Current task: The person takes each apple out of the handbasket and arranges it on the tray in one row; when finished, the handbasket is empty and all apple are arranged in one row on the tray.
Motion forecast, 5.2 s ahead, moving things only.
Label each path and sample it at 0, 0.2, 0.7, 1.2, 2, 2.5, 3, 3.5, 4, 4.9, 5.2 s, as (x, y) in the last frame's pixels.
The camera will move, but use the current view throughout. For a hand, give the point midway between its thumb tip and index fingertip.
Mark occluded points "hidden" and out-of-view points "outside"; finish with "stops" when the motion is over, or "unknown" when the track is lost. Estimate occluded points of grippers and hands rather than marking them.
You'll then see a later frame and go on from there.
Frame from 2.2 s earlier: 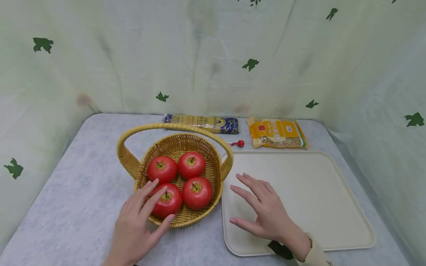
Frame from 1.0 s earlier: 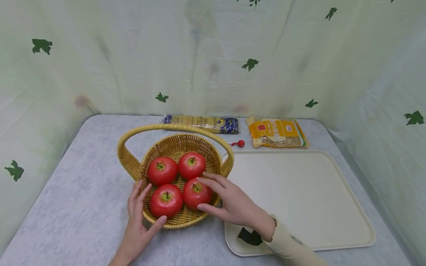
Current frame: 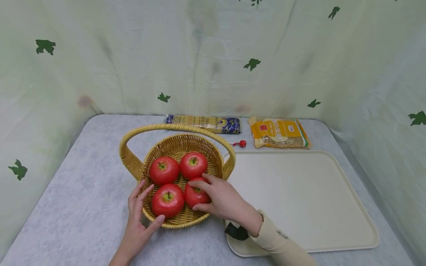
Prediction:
red apple: (198, 193) (198, 192) (198, 192) (197, 193) (199, 194) (209, 191) (228, 190) (250, 182) (254, 182) (252, 186) (251, 184)
right hand: (185, 196) (185, 197) (183, 195) (183, 194) (185, 195) (197, 193) (218, 189) (242, 181) (243, 179) (239, 184) (238, 183)

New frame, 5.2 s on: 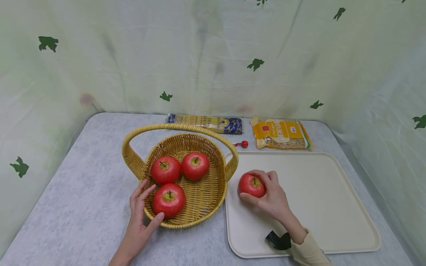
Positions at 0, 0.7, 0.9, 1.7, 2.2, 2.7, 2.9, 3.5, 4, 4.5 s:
right hand: (239, 183) (239, 181) (238, 181) (240, 182) (228, 190) (196, 192) (183, 190) (163, 195) (159, 199) (158, 200)

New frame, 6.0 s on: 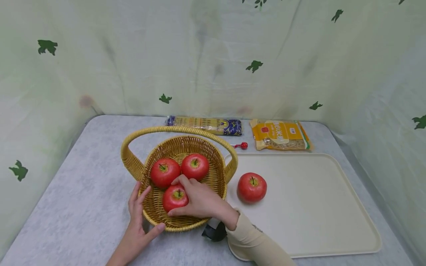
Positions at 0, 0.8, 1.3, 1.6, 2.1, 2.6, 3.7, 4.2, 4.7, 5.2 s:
red apple: (178, 199) (188, 191) (193, 191) (199, 191) (210, 192) (229, 192) (275, 183) (285, 184) (285, 184) (284, 187)
right hand: (165, 199) (173, 189) (179, 190) (186, 190) (199, 193) (218, 193) (270, 181) (279, 178) (278, 178) (276, 181)

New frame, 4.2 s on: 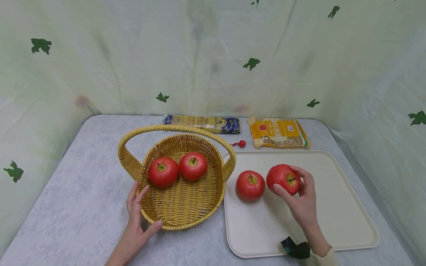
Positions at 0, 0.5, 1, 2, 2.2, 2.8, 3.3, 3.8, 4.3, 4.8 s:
right hand: (277, 175) (276, 176) (274, 178) (274, 178) (273, 178) (272, 177) (273, 176) (246, 186) (211, 195) (182, 183)

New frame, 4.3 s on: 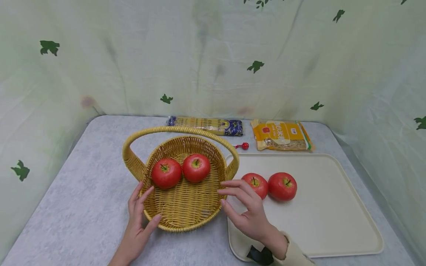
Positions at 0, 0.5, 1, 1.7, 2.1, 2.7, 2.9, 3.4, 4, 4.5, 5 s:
right hand: (214, 197) (185, 185) (177, 167) (180, 169) (181, 168) (183, 168) (183, 169) (182, 170) (181, 170) (182, 166) (184, 164)

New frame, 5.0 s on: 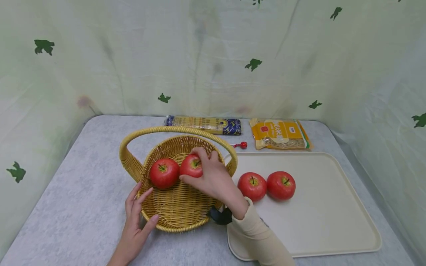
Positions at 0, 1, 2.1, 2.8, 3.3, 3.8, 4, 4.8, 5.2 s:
red apple: (194, 168) (197, 175) (215, 197) (247, 188) (266, 181) (288, 175) (296, 174) (315, 176) (315, 179)
right hand: (181, 164) (182, 173) (203, 193) (237, 183) (259, 176) (284, 169) (292, 168) (312, 169) (311, 171)

